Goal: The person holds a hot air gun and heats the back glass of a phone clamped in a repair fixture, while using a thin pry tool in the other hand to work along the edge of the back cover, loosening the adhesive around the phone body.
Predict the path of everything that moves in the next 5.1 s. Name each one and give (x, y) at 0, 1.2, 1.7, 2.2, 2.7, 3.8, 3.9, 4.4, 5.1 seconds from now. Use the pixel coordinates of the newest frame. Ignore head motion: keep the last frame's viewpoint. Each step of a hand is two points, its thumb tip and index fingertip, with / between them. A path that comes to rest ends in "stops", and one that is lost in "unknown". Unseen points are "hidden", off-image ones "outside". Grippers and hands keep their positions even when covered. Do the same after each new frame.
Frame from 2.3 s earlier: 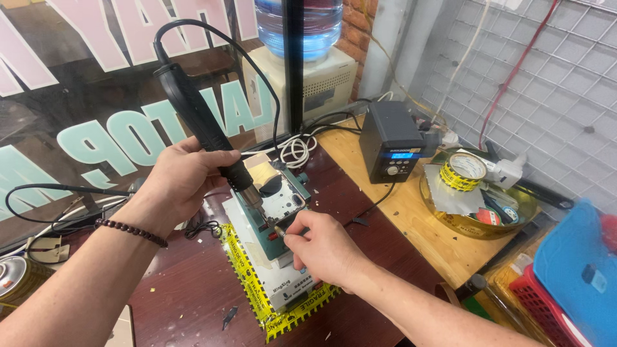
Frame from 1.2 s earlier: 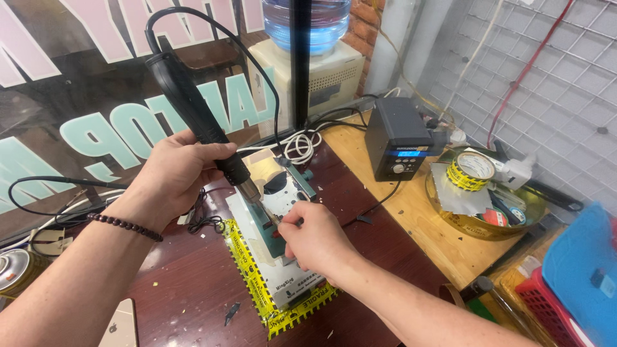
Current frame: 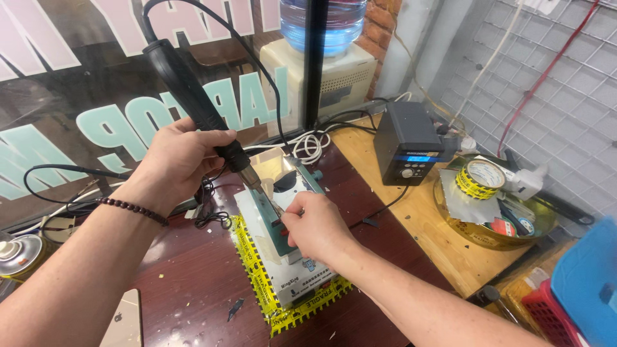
black hot air gun: (207, 118) (195, 126) (213, 121) (195, 115) (207, 117) (185, 144) (186, 144) (192, 156) (176, 156)
thin metal pry tool: (279, 209) (283, 211) (280, 208) (283, 207) (284, 204) (315, 159) (322, 160) (342, 170) (254, 144)
left hand: (230, 134)/(224, 130) (222, 143)/(216, 139) (236, 136)/(233, 133) (221, 131)/(218, 125) (233, 131)/(228, 129) (209, 161)/(208, 153) (211, 162)/(210, 157) (215, 172)/(212, 166) (201, 170)/(197, 165)
right hand: (286, 219)/(289, 225) (294, 222)/(293, 218) (290, 216)/(288, 217) (294, 218)/(296, 220) (293, 212)/(299, 216) (312, 165)/(318, 178) (317, 163)/(324, 180) (340, 183)/(333, 178) (255, 156)/(257, 154)

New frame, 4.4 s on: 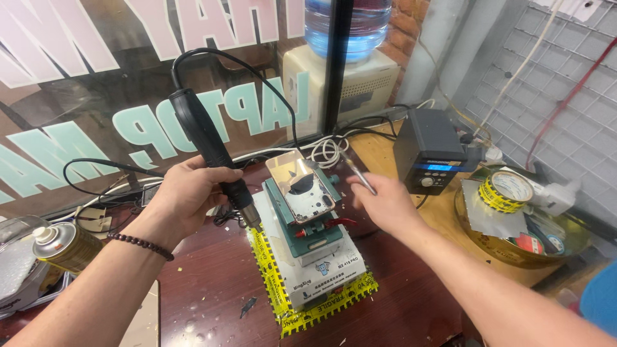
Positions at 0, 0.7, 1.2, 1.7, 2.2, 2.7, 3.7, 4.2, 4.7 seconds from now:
black hot air gun: (215, 155) (200, 155) (205, 150) (210, 151) (211, 153) (214, 150) (210, 146) (263, 124) (263, 126)
thin metal pry tool: (360, 175) (274, 146) (278, 157) (329, 141) (336, 147) (322, 164) (338, 182) (342, 203) (337, 202)
gold phone with broken back glass: (300, 185) (298, 186) (307, 198) stops
left hand: (236, 172)/(233, 165) (222, 169)/(219, 165) (227, 166)/(224, 161) (233, 166)/(231, 161) (233, 171)/(232, 164) (236, 167)/(236, 163) (228, 158)/(225, 154) (284, 132)/(282, 133) (285, 136)/(282, 135)
right hand: (357, 188)/(350, 182) (274, 158)/(276, 156) (288, 166)/(285, 166) (319, 157)/(328, 163) (326, 160)/(327, 157) (322, 182)/(324, 180) (345, 189)/(344, 181) (355, 213)/(354, 209) (349, 210)/(345, 215)

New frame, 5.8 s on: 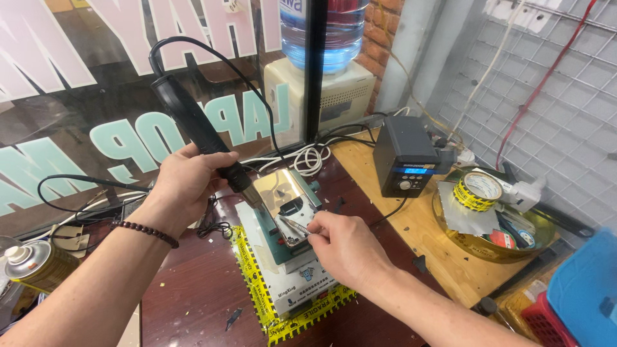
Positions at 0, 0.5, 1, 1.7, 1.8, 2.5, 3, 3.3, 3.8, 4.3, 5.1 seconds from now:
black hot air gun: (211, 147) (222, 142) (229, 143) (236, 139) (236, 139) (236, 140) (235, 139) (234, 139) (233, 142) (229, 139) (235, 139)
left hand: (231, 156)/(231, 154) (245, 156)/(240, 153) (249, 156)/(247, 151) (255, 153)/(249, 150) (256, 153)/(251, 149) (255, 155)/(253, 150) (255, 155)/(252, 149) (254, 154)/(252, 150) (254, 157)/(251, 153) (249, 153)/(246, 150) (255, 155)/(252, 149)
right hand: (312, 236)/(312, 234) (305, 239)/(308, 242) (309, 237)/(309, 235) (313, 235)/(314, 235) (312, 233)/(312, 232) (307, 232)/(309, 232) (304, 228)/(306, 230) (308, 237)/(310, 239) (306, 234)/(311, 237) (308, 233)/(310, 234) (297, 237)/(299, 239)

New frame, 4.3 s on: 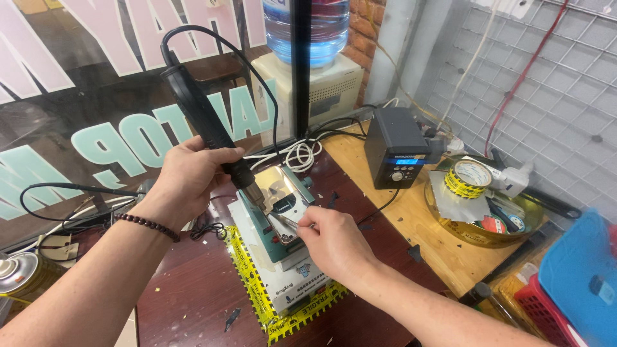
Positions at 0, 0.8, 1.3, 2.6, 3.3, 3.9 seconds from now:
black hot air gun: (216, 138) (222, 138) (208, 140) (209, 141) (200, 135) (203, 152)
left hand: (237, 151)/(234, 148) (243, 153)/(240, 147) (232, 156)/(228, 150) (232, 157)/(228, 149) (226, 148)/(222, 143) (226, 162)/(221, 161)
right hand: (301, 230)/(303, 230) (290, 234)/(293, 236) (303, 217)/(306, 218) (302, 231)/(304, 230) stops

